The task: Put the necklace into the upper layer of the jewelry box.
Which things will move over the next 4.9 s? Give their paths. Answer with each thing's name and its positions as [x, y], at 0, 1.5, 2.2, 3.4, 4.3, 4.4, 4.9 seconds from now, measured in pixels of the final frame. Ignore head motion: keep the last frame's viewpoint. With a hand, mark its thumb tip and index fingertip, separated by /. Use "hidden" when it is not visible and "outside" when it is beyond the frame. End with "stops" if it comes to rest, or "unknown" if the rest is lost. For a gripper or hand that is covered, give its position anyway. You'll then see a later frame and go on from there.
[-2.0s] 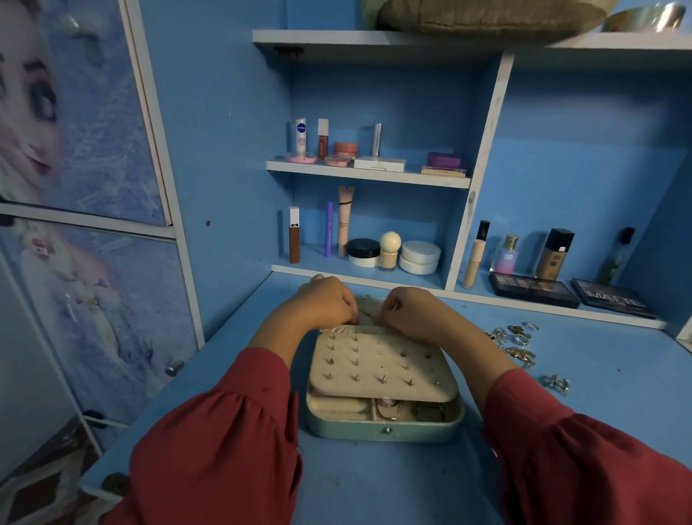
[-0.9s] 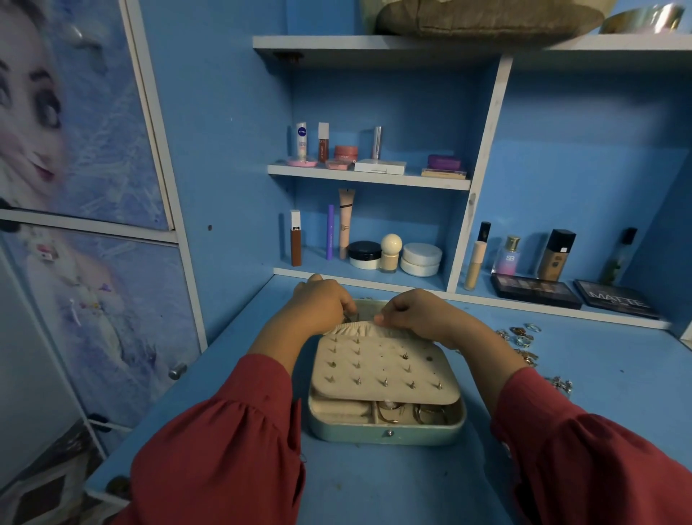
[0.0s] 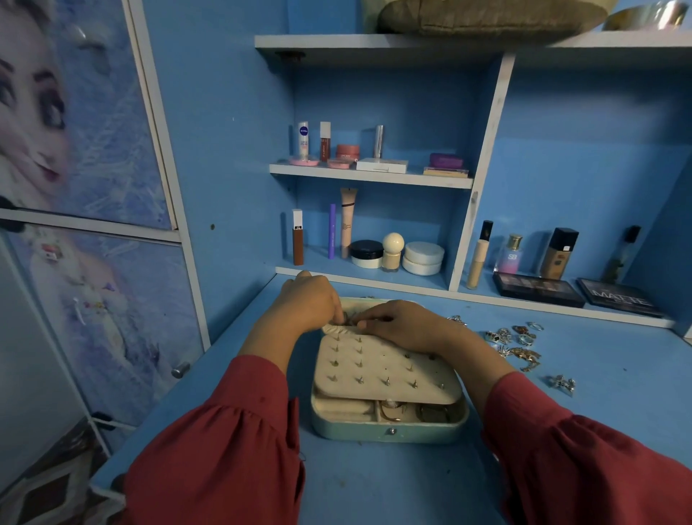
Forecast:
left hand: [326, 310]/[341, 318] [323, 313]/[338, 327] [323, 312]/[338, 324] [325, 301]/[356, 311] [328, 315]/[342, 321] [324, 315]/[344, 326] [335, 302]/[368, 310]
right hand: [358, 321]/[347, 318] [355, 323]/[371, 328] [354, 321]/[349, 312] [361, 327]/[369, 312] [368, 317]/[370, 320] [374, 311]/[377, 325] [369, 313]/[365, 330]

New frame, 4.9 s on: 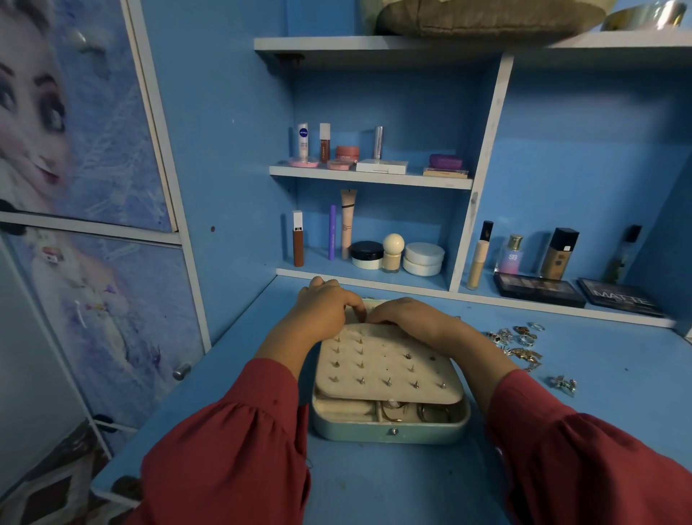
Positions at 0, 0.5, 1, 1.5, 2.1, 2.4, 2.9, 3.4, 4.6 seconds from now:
left hand: [335, 304]/[368, 311] [328, 306]/[365, 319] [329, 312]/[355, 328] [357, 316]/[360, 325] [359, 331]/[356, 329] [361, 335]/[350, 324] [360, 333]/[361, 319] [355, 329]/[357, 306] [373, 302]/[380, 296]
right hand: [369, 314]/[366, 331] [371, 317]/[369, 327] [371, 318]/[370, 325] [373, 321]/[369, 326] [370, 318]/[366, 324] [372, 317]/[371, 325] [370, 318]/[367, 327] [378, 321]/[369, 317] [501, 339]/[511, 331]

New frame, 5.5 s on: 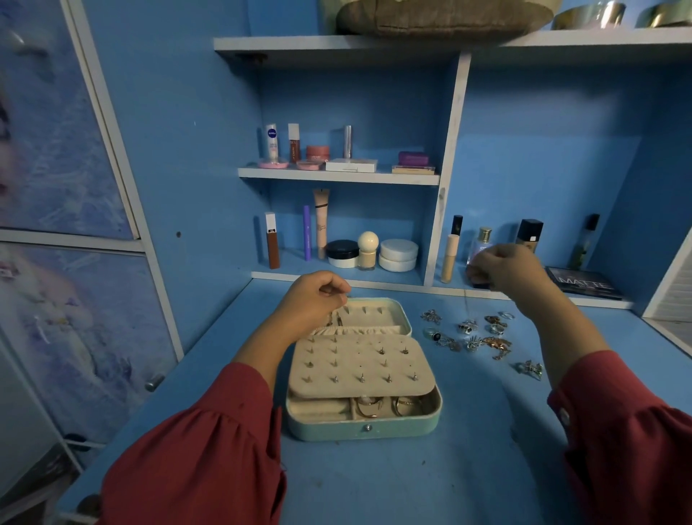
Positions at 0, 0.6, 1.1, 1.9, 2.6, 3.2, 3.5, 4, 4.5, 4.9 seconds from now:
thin silver chain necklace: [467, 308] [460, 282] [409, 198] [369, 285] [364, 291] [368, 298] [365, 304] [353, 304] [351, 308] [361, 318]
left hand: [345, 295]/[351, 290] [347, 285]/[354, 276] [419, 249]/[416, 228] [356, 309]/[362, 305] [374, 325]/[370, 309] [360, 311]/[367, 299] [357, 291]/[363, 279] [342, 293]/[351, 292] [338, 288]/[352, 285] [355, 315]/[351, 305]
right hand: [478, 257]/[470, 268] [475, 199]/[468, 200] [436, 139]/[431, 140] [387, 195]/[383, 197] [370, 241]/[369, 245] [370, 247]/[367, 252] [360, 269]/[358, 273] [372, 303]/[357, 303] [367, 303]/[353, 298] [371, 318]/[375, 321]

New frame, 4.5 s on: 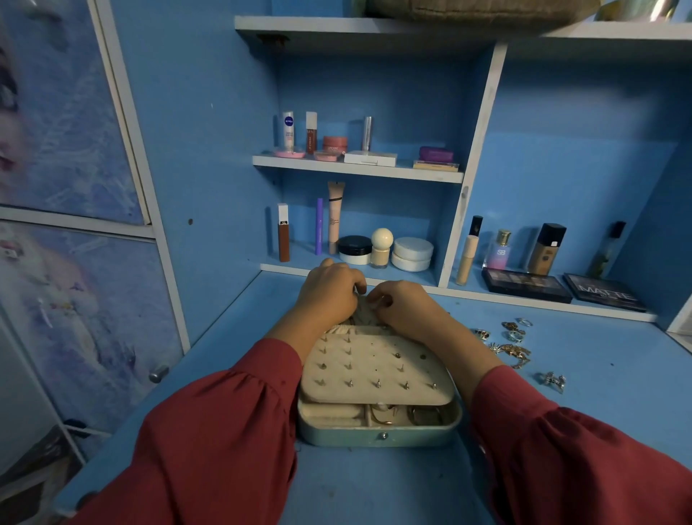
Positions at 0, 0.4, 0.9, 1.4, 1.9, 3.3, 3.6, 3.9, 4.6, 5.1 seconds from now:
thin silver chain necklace: [364, 306] [375, 318] [375, 324] [372, 325] [369, 327] [367, 318] stops
thick dark gold chain necklace: [509, 325] [509, 325] [509, 325] [509, 325] [509, 325] [509, 325] hidden hidden hidden [387, 294]
left hand: [351, 286]/[366, 283] [369, 314]/[364, 304] [372, 328]/[371, 326] [368, 327]/[371, 322] [365, 330]/[367, 320] [363, 320]/[367, 308] [370, 297]/[376, 289] [366, 296]/[371, 289] [365, 299]/[371, 291] [371, 288]/[381, 274]
right hand: [381, 303]/[366, 296] [385, 318]/[388, 322] [376, 315]/[386, 332] [379, 307]/[390, 324] [376, 328]/[373, 328] [391, 304]/[385, 306] [472, 297]/[471, 300] [518, 317]/[512, 313] [508, 317]/[499, 312] [405, 265]/[397, 246]

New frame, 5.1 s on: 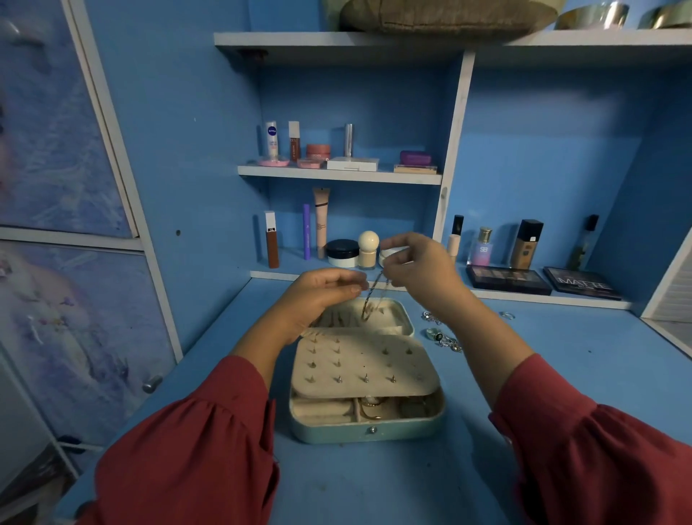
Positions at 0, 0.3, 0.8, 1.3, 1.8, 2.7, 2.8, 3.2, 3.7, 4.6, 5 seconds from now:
thick dark gold chain necklace: [372, 294] [357, 296] [344, 274] [345, 312] [344, 314] [347, 319] [348, 319] [337, 315] stops
left hand: [357, 289]/[367, 275] [358, 290]/[362, 290] [326, 264]/[333, 268] [325, 289]/[329, 291] [335, 285]/[334, 285] [335, 297]/[341, 299] [333, 297]/[340, 301] [319, 311]/[348, 300] [340, 313]/[346, 310] [346, 309]/[322, 319] [352, 288]/[325, 317]
right hand: [388, 266]/[380, 247] [366, 270]/[362, 254] [359, 290]/[355, 295] [366, 310]/[357, 316] [365, 312]/[360, 318] [362, 306]/[357, 310] [359, 302]/[355, 306] [346, 300]/[343, 295] [346, 301]/[347, 295] [358, 313]/[355, 326] [359, 314]/[354, 325]

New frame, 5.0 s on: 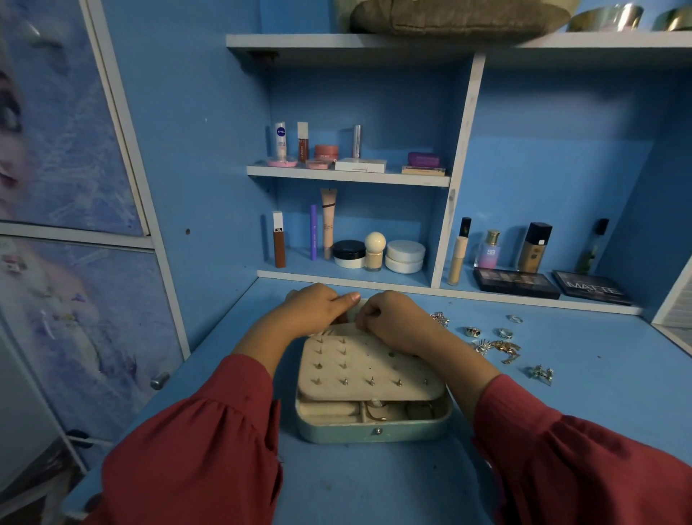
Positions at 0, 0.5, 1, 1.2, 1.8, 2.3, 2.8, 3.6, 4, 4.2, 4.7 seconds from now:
silver pendant necklace: [439, 318] [439, 318] [439, 318] [439, 318] [439, 318] [439, 318] [439, 318] [439, 318] [435, 320] [434, 320] [432, 301]
left hand: [359, 289]/[331, 317] [356, 284]/[337, 315] [353, 285]/[336, 315] [354, 286]/[340, 309] [351, 280]/[336, 315] [343, 276]/[332, 318] [355, 289]/[333, 325] [352, 316]/[354, 310] [351, 305]/[354, 308] [352, 304]/[355, 306] [355, 294]/[360, 292]
right hand: [365, 315]/[360, 325] [365, 314]/[360, 324] [367, 314]/[356, 322] [364, 315]/[354, 319] [362, 316]/[350, 316] [351, 319]/[343, 317] [344, 318]/[341, 320] [451, 306]/[450, 303] [442, 305]/[445, 305] [439, 311]/[446, 310] [451, 250]/[443, 258]

